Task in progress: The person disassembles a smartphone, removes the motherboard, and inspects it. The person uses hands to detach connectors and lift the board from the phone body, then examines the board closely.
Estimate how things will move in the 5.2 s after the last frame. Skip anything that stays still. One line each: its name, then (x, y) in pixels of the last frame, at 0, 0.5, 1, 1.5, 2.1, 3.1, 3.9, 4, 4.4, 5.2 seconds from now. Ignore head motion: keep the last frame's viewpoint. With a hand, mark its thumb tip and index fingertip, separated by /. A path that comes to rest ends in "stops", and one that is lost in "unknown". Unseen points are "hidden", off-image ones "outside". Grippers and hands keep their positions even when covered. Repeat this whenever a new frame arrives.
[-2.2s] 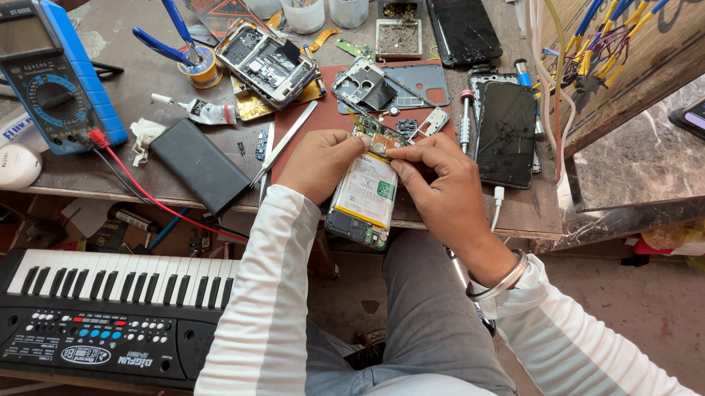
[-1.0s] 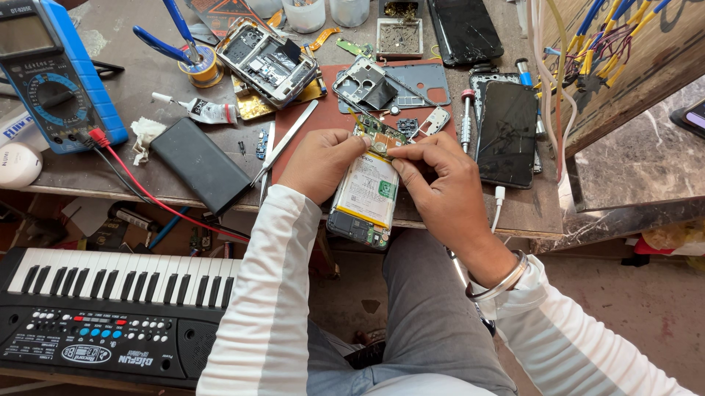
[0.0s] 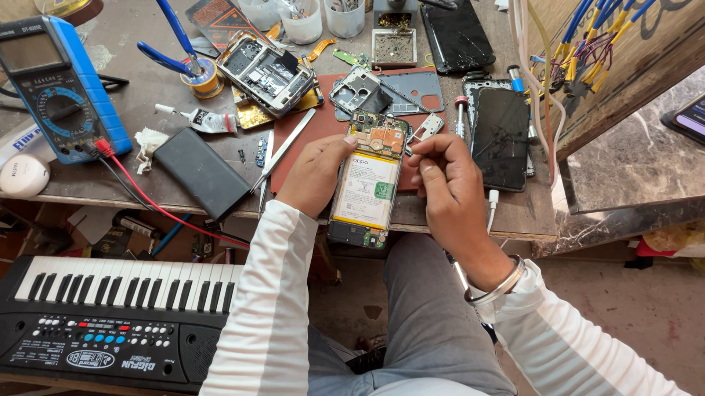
left hand: (350, 140)/(368, 153) (343, 143)/(354, 147) (341, 136)/(360, 151) (346, 138)/(366, 153) (352, 139)/(370, 152) (361, 151)/(370, 151) (350, 145)/(363, 142) stops
right hand: (426, 160)/(418, 153) (431, 167)/(416, 166) (416, 146)/(416, 127) (378, 153)/(383, 149) (374, 158)/(382, 146) (388, 159)/(394, 146) (397, 147)/(394, 152) (397, 147)/(393, 151) (393, 146)/(396, 151) (401, 140)/(398, 148)

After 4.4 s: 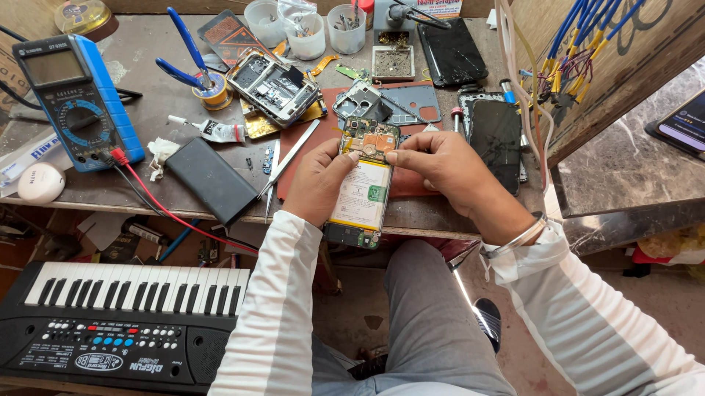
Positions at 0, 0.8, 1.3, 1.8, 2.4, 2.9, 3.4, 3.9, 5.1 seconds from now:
opened smartphone with exposed battery and motherboard: (362, 184) (364, 178) (370, 164) (367, 161) (356, 173) (360, 172) (360, 172) (360, 180) (357, 174)
left hand: (355, 155)/(366, 153) (354, 153)/(364, 154) (365, 171)/(365, 146) (362, 168)/(360, 142) (344, 167)/(353, 150) (351, 168)/(357, 149) (353, 168)/(357, 148) (356, 169)/(362, 156) (344, 167)/(354, 151)
right hand: (393, 155)/(396, 160) (400, 149)/(398, 158) (394, 152)/(392, 143) (392, 171)/(392, 154) (426, 151)/(414, 141) (423, 161)/(396, 145) (418, 172)/(385, 148) (403, 171)/(386, 163) (416, 164)/(394, 147)

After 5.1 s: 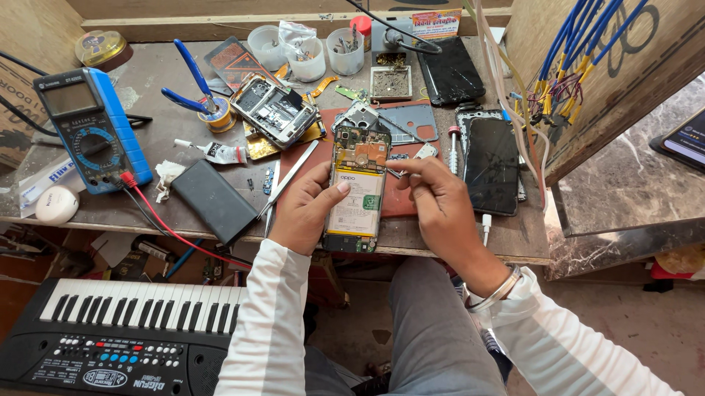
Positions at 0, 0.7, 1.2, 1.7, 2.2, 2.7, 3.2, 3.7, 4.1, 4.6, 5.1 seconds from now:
right hand: (415, 182)/(393, 165) (409, 161)/(406, 153) (398, 167)/(400, 157) (399, 168)/(399, 159) (402, 168)/(399, 157) (400, 169)/(397, 155) (419, 163)/(412, 155) (399, 169)/(401, 150) (387, 174)/(387, 169) (421, 168)/(405, 146) (411, 162)/(410, 131)

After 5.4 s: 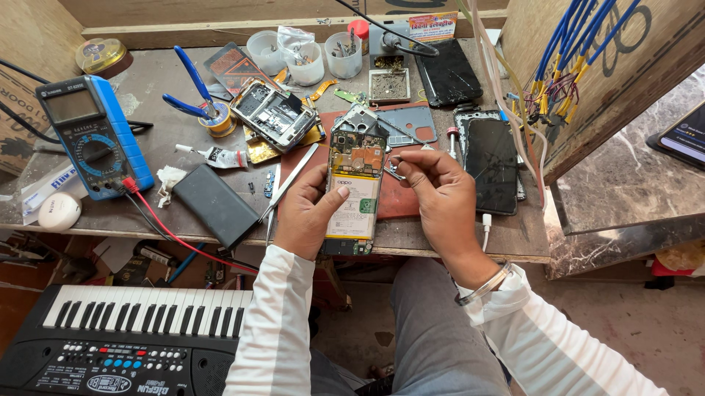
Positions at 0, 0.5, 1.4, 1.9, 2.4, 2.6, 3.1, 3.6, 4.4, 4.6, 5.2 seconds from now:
left hand: (345, 189)/(349, 167) (346, 189)/(349, 168) (356, 187)/(356, 167) (357, 185)/(358, 163) (359, 183)/(359, 160) stops
right hand: (404, 165)/(401, 157) (401, 167)/(401, 154) (399, 175)/(392, 177) (384, 177)/(387, 169) (378, 175)/(383, 168) (377, 175)/(382, 168) (377, 175)/(381, 166) (379, 174)/(378, 165) (365, 179)/(360, 163) (360, 177)/(360, 166) (363, 187)/(352, 169)

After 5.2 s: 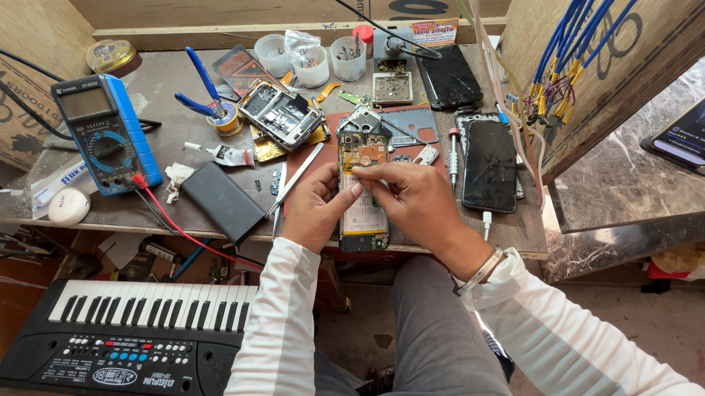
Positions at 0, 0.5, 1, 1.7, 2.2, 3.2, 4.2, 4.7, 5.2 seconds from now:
left hand: (364, 181)/(366, 159) (354, 178)/(356, 161) (357, 181)/(356, 161) (360, 186)/(355, 159) (362, 188)/(355, 158) (359, 187)/(356, 159) (349, 184)/(351, 155) (350, 186)/(349, 159) (354, 190)/(351, 160)
right hand: (366, 185)/(356, 169) (425, 169)/(396, 154) (397, 165)/(396, 154) (387, 161)/(393, 156) (387, 160)/(393, 156) (387, 161)/(392, 155) (390, 166)/(394, 158) (389, 168)/(389, 157) (388, 163)/(388, 154)

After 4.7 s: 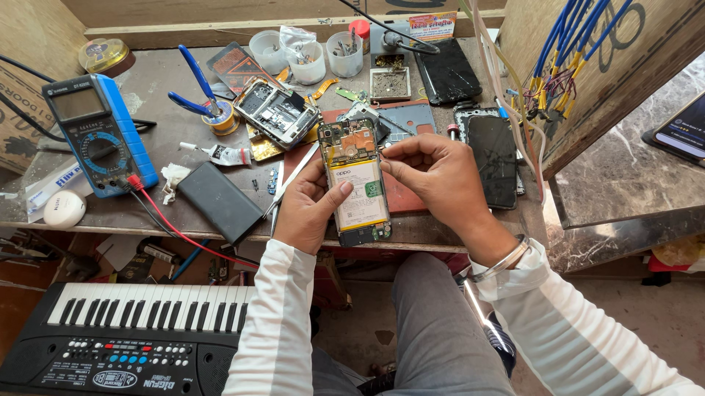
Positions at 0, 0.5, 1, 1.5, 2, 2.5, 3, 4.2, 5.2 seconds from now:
opened smartphone with exposed battery and motherboard: (355, 184) (357, 183) (359, 185) (346, 186) (338, 187) (329, 197) (328, 203) (335, 204) (335, 207)
left hand: (349, 184)/(347, 157) (353, 188)/(349, 158) (357, 189)/(353, 162) (340, 182)/(342, 152) (322, 179)/(337, 147) (275, 152)/(343, 151) (282, 154)/(336, 143) (330, 188)/(354, 159) (286, 161)/(338, 139)
right hand: (388, 165)/(387, 154) (386, 160)/(386, 151) (383, 162)/(383, 152) (380, 160)/(374, 151) (365, 163)/(362, 155) (359, 170)/(355, 162) (363, 176)/(360, 164) (368, 181)/(368, 166) (370, 181)/(370, 166)

